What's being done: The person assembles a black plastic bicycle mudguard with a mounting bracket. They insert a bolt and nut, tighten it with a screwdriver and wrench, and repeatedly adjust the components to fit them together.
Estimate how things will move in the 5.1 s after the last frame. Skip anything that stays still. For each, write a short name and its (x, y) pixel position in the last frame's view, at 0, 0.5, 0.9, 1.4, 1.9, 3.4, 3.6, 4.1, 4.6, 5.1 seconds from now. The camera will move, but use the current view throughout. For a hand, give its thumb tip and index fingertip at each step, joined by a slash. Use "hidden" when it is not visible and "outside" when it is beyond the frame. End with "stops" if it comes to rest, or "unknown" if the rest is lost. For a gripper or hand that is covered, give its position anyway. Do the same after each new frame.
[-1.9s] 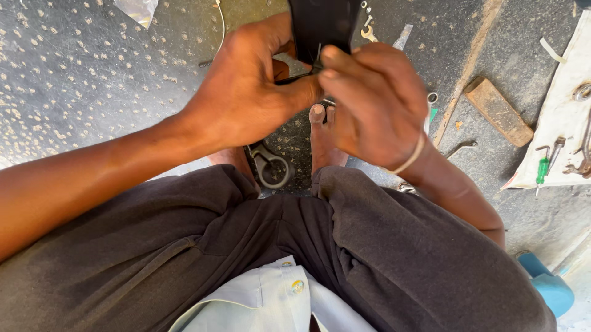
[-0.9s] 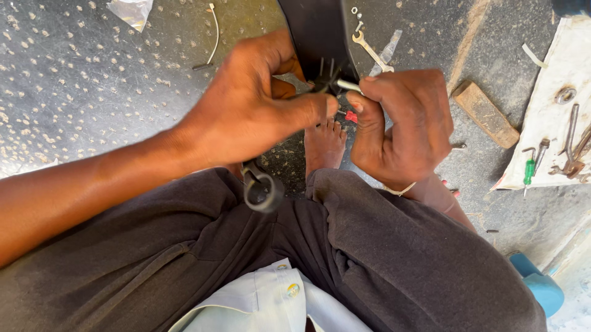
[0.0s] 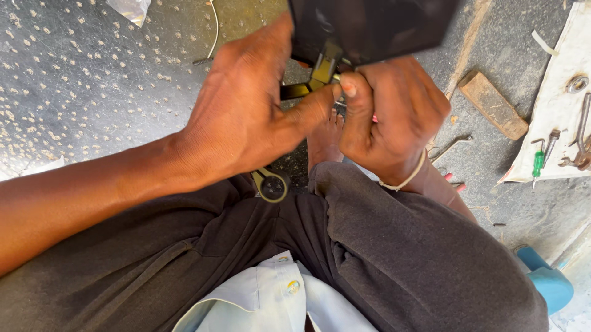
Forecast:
black plastic mudguard: (369, 26) (250, 16) (242, 25) (263, 28) (271, 30) hidden hidden (280, 35) (306, 28) (307, 61)
black mounting bracket with ring clamp: (290, 91) (204, 118) (205, 118) (229, 64) (235, 64) hidden (197, 74) (235, 82) (279, 14) (355, 68)
silver bolt: (338, 77) (267, 32) (264, 47) (276, 58) (280, 60) hidden hidden hidden hidden hidden
red-handled screwdriver: (373, 118) (339, 96) (364, 95) (339, 90) (343, 90) (345, 103) (355, 90) (347, 82) stops
left hand: (328, 90)/(316, 41) (255, 41)/(248, 23) (249, 49)/(241, 24) (256, 65)/(242, 22) (258, 68)/(243, 22) unknown
right hand: (346, 76)/(358, 84) (349, 111)/(349, 95) (366, 117)/(368, 88) (352, 115)/(350, 86) (353, 117)/(351, 87) (345, 105)/(344, 97) (352, 90)/(357, 80) (338, 44)/(338, 36) (329, 29)/(331, 47) (360, 40)/(345, 58)

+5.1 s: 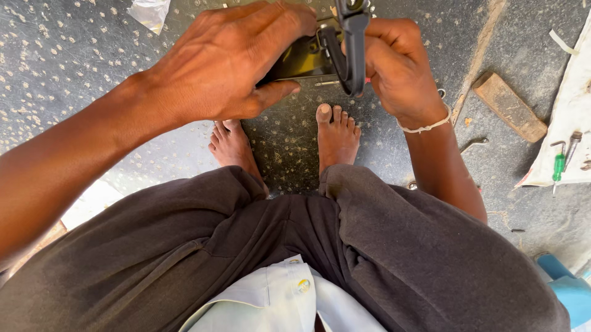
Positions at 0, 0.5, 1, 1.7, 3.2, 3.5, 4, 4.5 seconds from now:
black plastic mudguard: (303, 57) (292, 47) (302, 49) (302, 51) (296, 54) (296, 51) (294, 51) (259, 92)
black mounting bracket with ring clamp: (351, 65) (328, 10) (364, 18) (373, 27) (362, 32) (368, 39) (345, 46) hidden
small metal nut: hidden (341, 35) (321, 37) (322, 37) (310, 43) (317, 39) hidden hidden
left hand: (289, 88)/(306, 22) (298, 87)/(284, 26) (302, 77)/(288, 21) (303, 78)/(289, 18) (299, 85)/(291, 28) (294, 85)/(290, 30) (294, 77)/(295, 22) (285, 42)/(282, 25)
right hand: (355, 37)/(341, 55) (339, 41)/(344, 30) (330, 38)/(330, 13) (323, 43)/(333, 17) (333, 70)/(334, 28) (317, 48)/(323, 32) (322, 58)/(332, 50) unknown

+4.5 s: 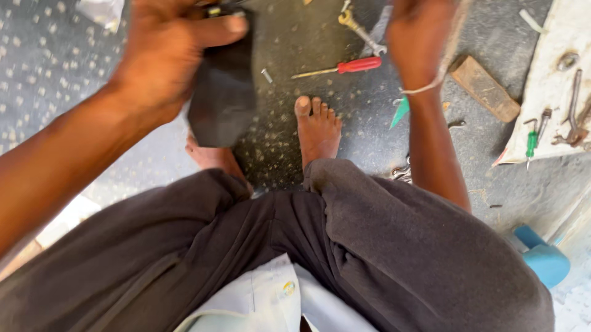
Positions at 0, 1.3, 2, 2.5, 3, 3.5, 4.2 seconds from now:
black plastic mudguard: (224, 83) (225, 76) (191, 86) outside hidden hidden hidden
black mounting bracket with ring clamp: hidden outside (293, 8) (273, 13) (251, 19) (226, 25) (261, 21)
silver bolt: hidden (245, 2) (260, 42) hidden hidden hidden hidden
small open-ended wrench: (362, 33) (293, 17) hidden hidden outside outside outside
small metal nut: hidden (247, 3) (261, 43) hidden hidden hidden hidden
left hand: (247, 27)/(241, 8) (238, 9)/(232, 0) (245, 43)/(247, 29) outside unknown

